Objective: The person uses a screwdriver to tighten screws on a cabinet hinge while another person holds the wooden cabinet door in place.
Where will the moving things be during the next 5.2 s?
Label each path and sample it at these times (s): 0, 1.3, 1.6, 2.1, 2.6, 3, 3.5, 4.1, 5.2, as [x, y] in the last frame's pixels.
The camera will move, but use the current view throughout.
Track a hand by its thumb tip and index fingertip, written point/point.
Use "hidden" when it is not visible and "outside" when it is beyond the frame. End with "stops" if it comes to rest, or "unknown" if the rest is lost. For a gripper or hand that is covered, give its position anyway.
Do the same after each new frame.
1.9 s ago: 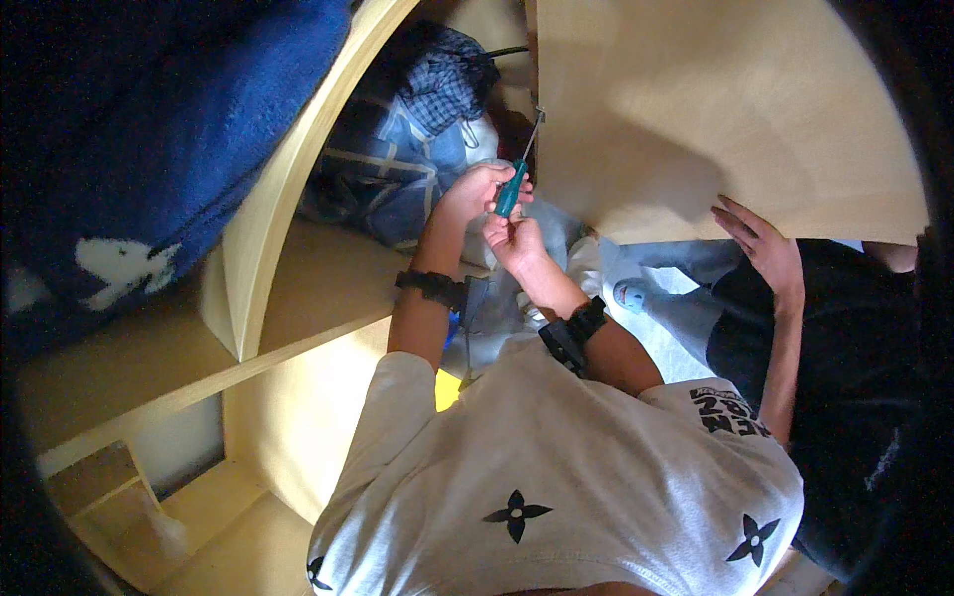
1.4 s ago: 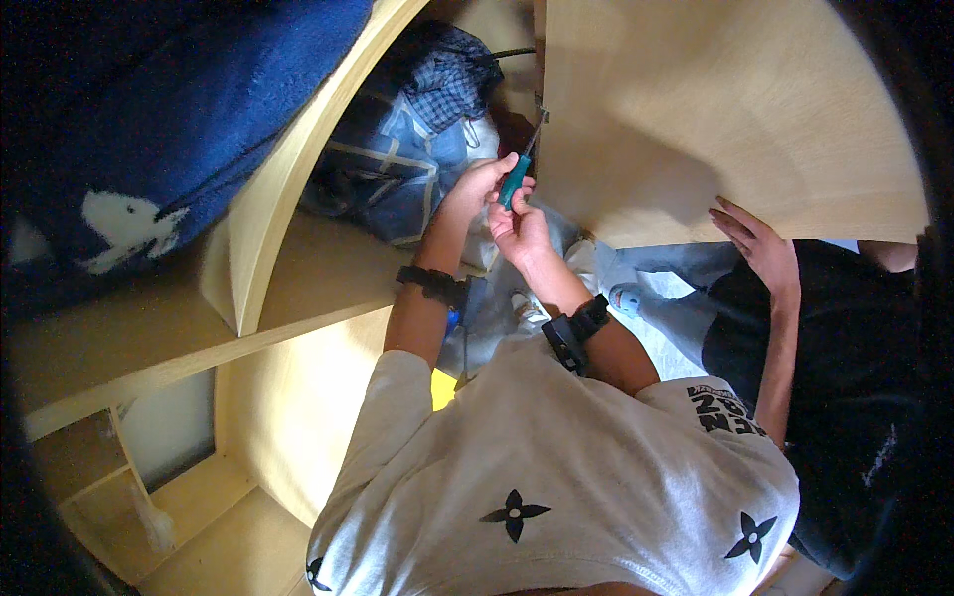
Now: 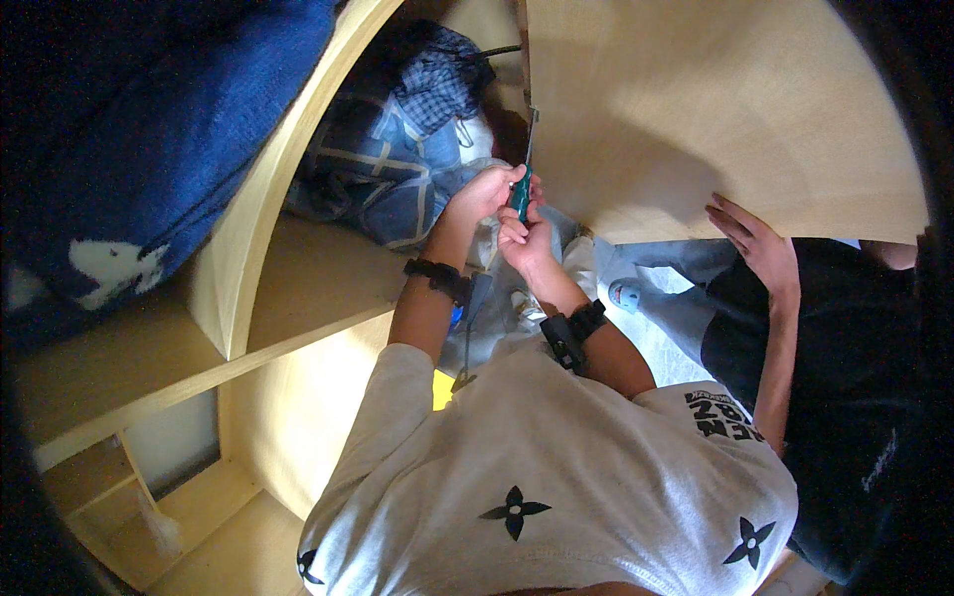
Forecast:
green-handled screwdriver: [526, 171] [498, 167] [501, 160] [520, 179] [508, 268] [565, 242] [585, 253] [539, 274] [561, 250]
left hand: [525, 163]/[533, 178] [502, 162]/[503, 179] [508, 161]/[493, 165] [530, 187]/[518, 191] [525, 306]/[518, 278] [336, 318]/[333, 316] [344, 288]/[333, 293] [435, 339]/[438, 332] [511, 181]/[517, 176]
right hand: [528, 199]/[516, 198] [596, 233]/[587, 233] [595, 227]/[586, 226] [558, 220]/[547, 221] [513, 253]/[500, 257] [565, 230]/[552, 239] [578, 235]/[566, 243] [534, 261]/[529, 278] [560, 234]/[550, 249]

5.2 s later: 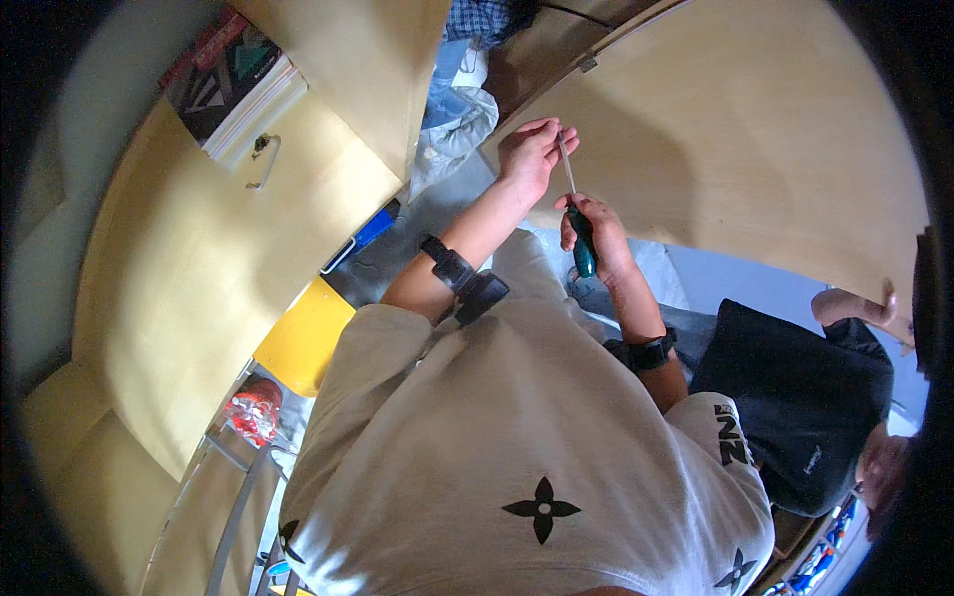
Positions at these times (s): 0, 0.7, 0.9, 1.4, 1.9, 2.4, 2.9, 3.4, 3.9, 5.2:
green-handled screwdriver: [574, 212] [583, 196] [588, 196] [591, 201] [599, 203] [594, 207] [607, 223] [561, 144] [564, 132] [558, 134]
small metal screw: [559, 133] [562, 120] [567, 121] [567, 127] [578, 131] [571, 138] [578, 143] hidden hidden hidden
left hand: [551, 121]/[556, 121] [558, 118]/[565, 115] [559, 118]/[569, 113] [564, 119]/[571, 122] [575, 122]/[581, 127] [576, 128]/[579, 135] [566, 135]/[568, 139] [584, 81]/[590, 91] stops
right hand: [582, 195]/[560, 205] [590, 187]/[569, 194] [595, 187]/[574, 195] [601, 190]/[579, 199] [608, 190]/[588, 201] [607, 190]/[587, 204] [598, 201]/[582, 210] [579, 144]/[561, 151] [562, 148]/[547, 152] [554, 149]/[539, 152]

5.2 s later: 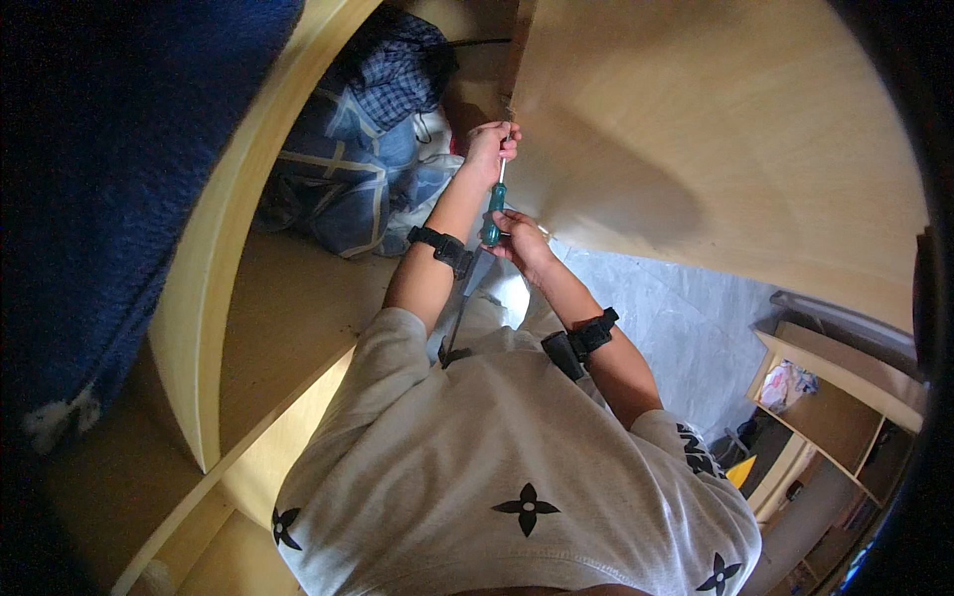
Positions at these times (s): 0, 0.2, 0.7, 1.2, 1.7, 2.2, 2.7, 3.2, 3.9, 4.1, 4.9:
green-handled screwdriver: [498, 191] [498, 188] [507, 190] [522, 196] [521, 196] [522, 196] [518, 191] [510, 190] stops
left hand: [508, 124]/[516, 127] [506, 122]/[514, 125] [508, 122]/[510, 118] [506, 124]/[497, 113] [506, 125]/[498, 111] [508, 126]/[497, 112] [507, 124]/[501, 113] [512, 128]/[503, 114] [511, 127]/[503, 115] [511, 129]/[504, 117] [523, 125]/[522, 117]
right hand: [494, 211]/[488, 215] [498, 208]/[491, 216] [505, 209]/[497, 216] [527, 210]/[516, 217] [524, 211]/[514, 218] [524, 211]/[515, 218] [523, 210]/[514, 216] [510, 210]/[502, 216] stops

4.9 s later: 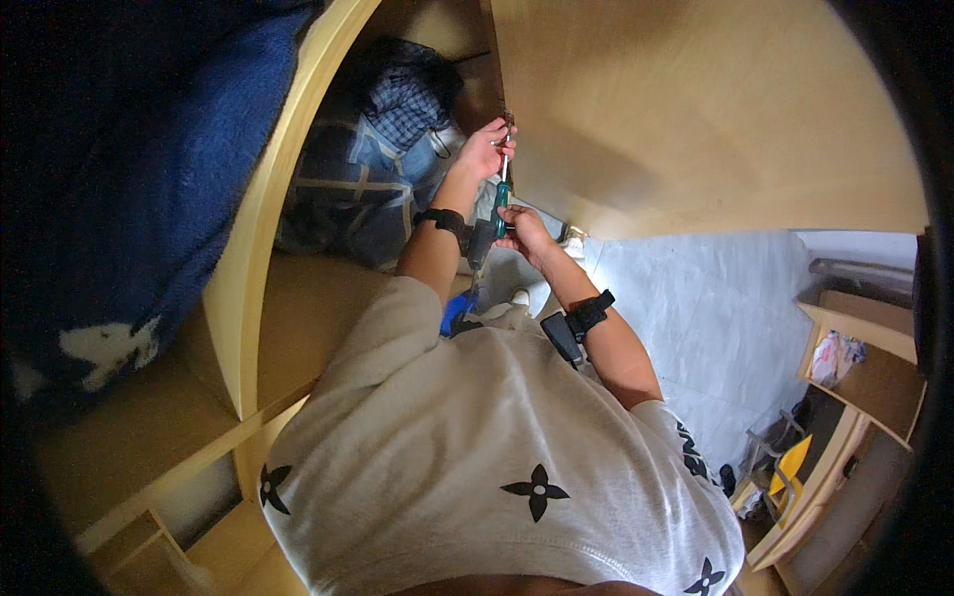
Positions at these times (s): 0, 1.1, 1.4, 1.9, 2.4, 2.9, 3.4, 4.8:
green-handled screwdriver: [502, 186] [507, 173] [516, 168] [508, 165] [506, 166] [481, 168] [471, 185] [470, 198]
left hand: [506, 125]/[505, 118] [510, 117]/[514, 123] [512, 165]/[523, 179] [509, 169]/[519, 183] [508, 168]/[515, 180] [483, 176]/[481, 180] [471, 203]/[464, 190] [460, 223]/[443, 217]
right hand: [502, 206]/[496, 214] [510, 203]/[502, 204] [514, 197]/[504, 199] [509, 199]/[501, 190] [509, 195]/[499, 192] [523, 221]/[514, 224] [519, 206]/[514, 207] [484, 213]/[469, 205]

